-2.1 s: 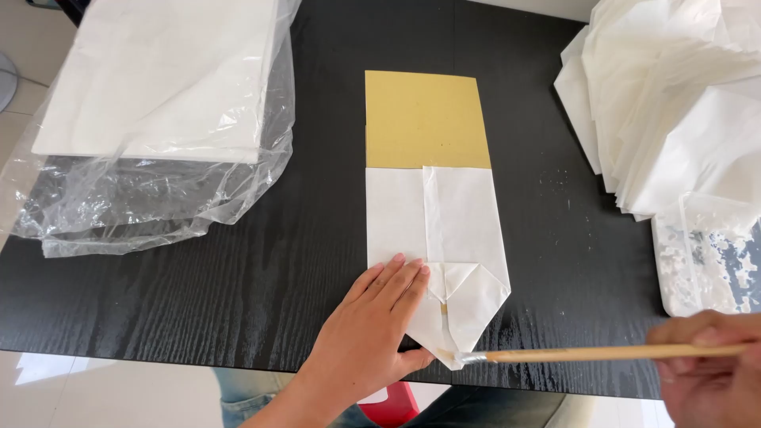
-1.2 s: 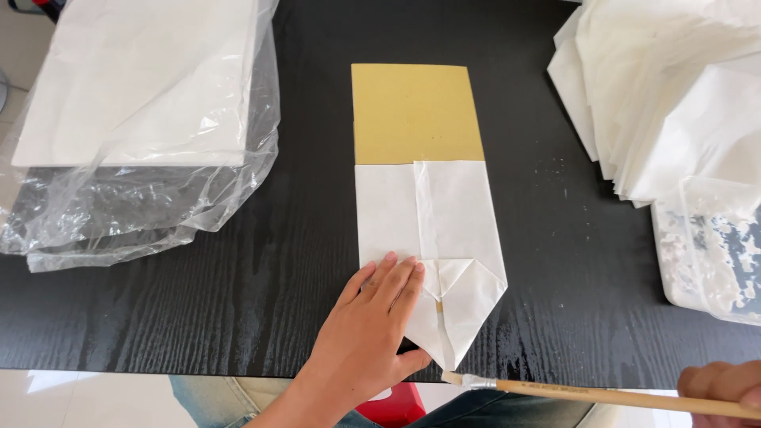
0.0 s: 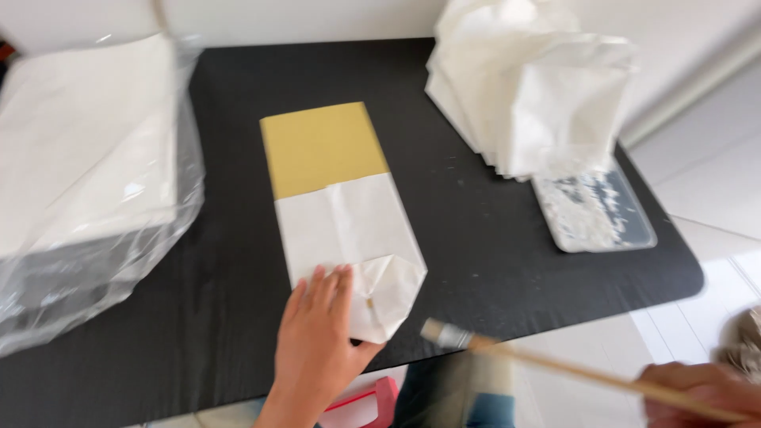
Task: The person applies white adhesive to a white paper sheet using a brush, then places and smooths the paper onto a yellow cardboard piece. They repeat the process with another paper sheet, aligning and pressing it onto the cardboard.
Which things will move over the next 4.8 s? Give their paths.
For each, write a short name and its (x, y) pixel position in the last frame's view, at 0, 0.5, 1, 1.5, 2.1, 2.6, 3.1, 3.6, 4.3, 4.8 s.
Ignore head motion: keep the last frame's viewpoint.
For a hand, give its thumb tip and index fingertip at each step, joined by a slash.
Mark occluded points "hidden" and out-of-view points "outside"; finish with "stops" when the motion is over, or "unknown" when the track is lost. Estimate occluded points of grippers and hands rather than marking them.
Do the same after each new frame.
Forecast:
wooden-handled glue brush: (589, 373) (651, 246) (600, 245) (587, 225) stops
folded white paper bag: (348, 247) (352, 243) (351, 241) (346, 263) (338, 285) (336, 286) (342, 281) (351, 276) (332, 298) (352, 316)
yellow cardboard template: (328, 169) (328, 169) (328, 169) (328, 169) (338, 195) (339, 193) (356, 190) (358, 177) (348, 226) (344, 238)
left hand: (380, 334)/(347, 269) (380, 308)/(347, 256) (373, 299)/(358, 272) (347, 328)/(357, 326) (370, 333)/(330, 282) (397, 321)/(305, 266) (398, 316)/(306, 261) (374, 308)/(297, 251) (274, 281)/(208, 228) (393, 318)/(327, 250)
right hand: (653, 407)/(646, 408) (678, 288)/(662, 274) (605, 269)/(627, 258) (416, 345)/(446, 318) (367, 389)/(365, 348) (373, 147)/(378, 137) (368, 117)/(387, 126) (383, 105)/(406, 122) (349, 220)/(358, 193) (339, 233)/(360, 152)

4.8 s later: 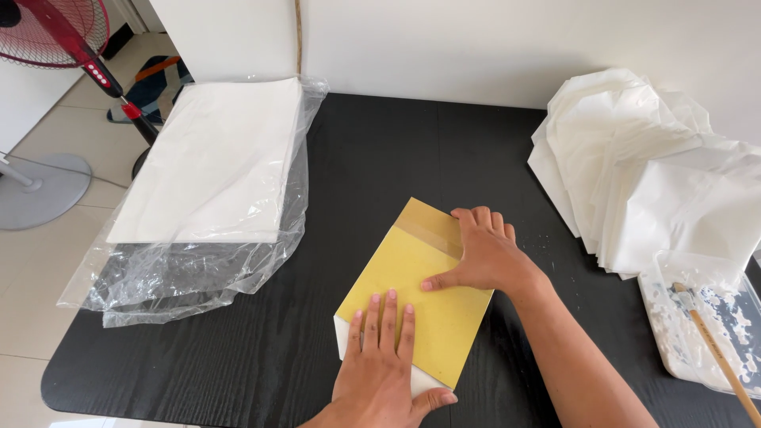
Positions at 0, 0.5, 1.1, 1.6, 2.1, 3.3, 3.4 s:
folded white paper bag: (419, 379) (376, 332) (384, 312) (424, 353) (418, 359) (393, 367) (384, 363)
yellow cardboard template: (422, 295) (435, 273) (463, 253) (481, 271) (471, 278) (448, 279) (443, 276)
left hand: (460, 394)/(408, 307) (366, 340)/(291, 287) (414, 327)/(373, 298) (438, 358)/(439, 391) (439, 382)/(418, 406) (407, 391)/(405, 419) (402, 387)/(396, 423)
right hand: (421, 291)/(453, 214) (461, 198)/(496, 221) (509, 170)/(546, 206) (522, 173)/(536, 205) (499, 174)/(521, 209) (476, 185)/(517, 216) (474, 181)/(515, 214)

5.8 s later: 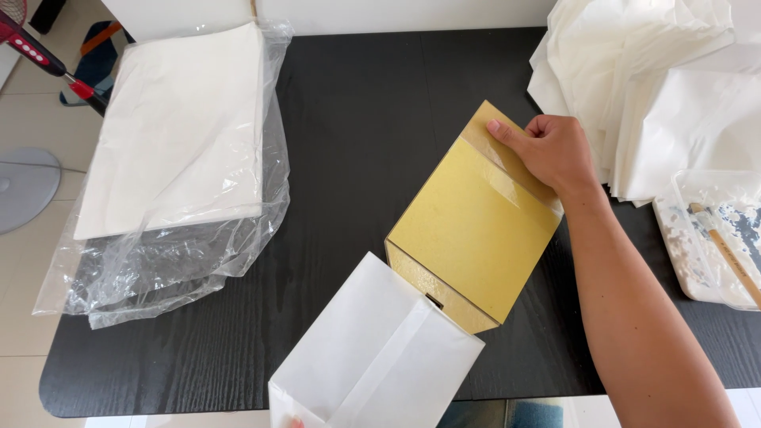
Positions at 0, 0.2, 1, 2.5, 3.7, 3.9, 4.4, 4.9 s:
folded white paper bag: hidden hidden (500, 170) (754, 94) (749, 104) stops
yellow cardboard template: (478, 222) (470, 227) (444, 306) (400, 167) (435, 258) (434, 271) (437, 287) (431, 240)
right hand: (491, 124)/(524, 151) (482, 139)/(515, 153) (440, 187)/(448, 156) (431, 188)/(424, 183) (472, 289)/(509, 271) (484, 289)/(504, 277) (512, 267)/(528, 227) (423, 258)/(456, 213)

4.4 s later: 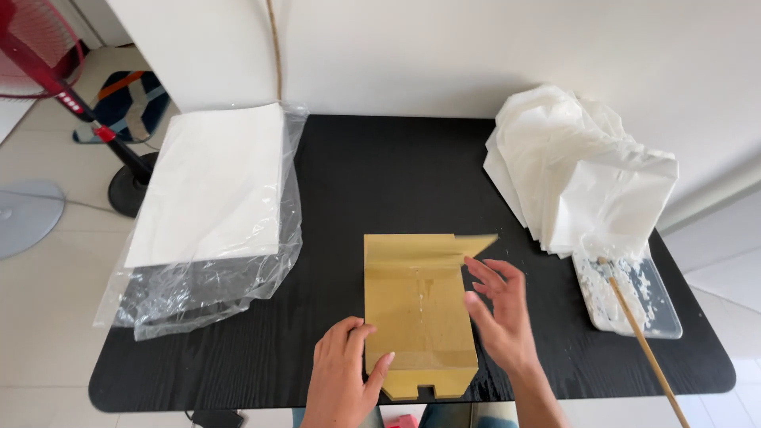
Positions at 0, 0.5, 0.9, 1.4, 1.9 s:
yellow cardboard template: (419, 311) (414, 276) (410, 260) stops
left hand: (387, 352)/(371, 329) (222, 325)/(229, 303) (247, 266)/(245, 233) (217, 257)/(242, 230) (234, 262)/(237, 225)
right hand: (469, 294)/(482, 267) (408, 289)/(434, 256) (402, 277)/(433, 251) (408, 269)/(434, 248) (413, 268)/(438, 248)

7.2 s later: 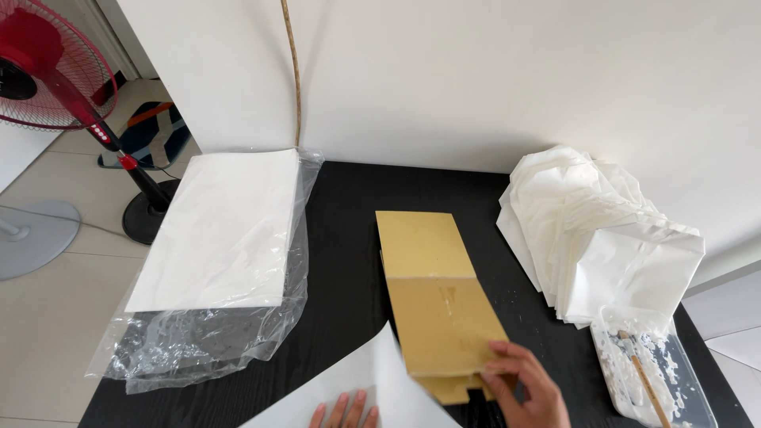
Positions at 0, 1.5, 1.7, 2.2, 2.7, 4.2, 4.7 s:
yellow cardboard template: (435, 295) (419, 314) stops
right hand: (486, 376)/(486, 369) (453, 420)/(444, 403) (452, 427)/(444, 403) outside/(439, 410) outside/(433, 402) (448, 414)/(462, 364) (450, 417)/(463, 364)

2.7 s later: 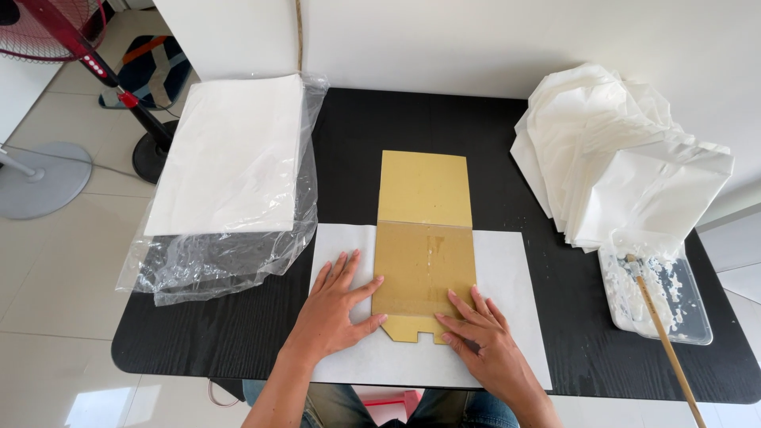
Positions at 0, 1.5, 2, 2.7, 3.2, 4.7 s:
left hand: (384, 316)/(382, 279) (378, 318)/(379, 301) (387, 391)/(373, 312) (389, 365)/(376, 307) (386, 352)/(375, 306) (362, 340)/(333, 290)
right hand: (446, 337)/(436, 315) (450, 324)/(466, 281) stops

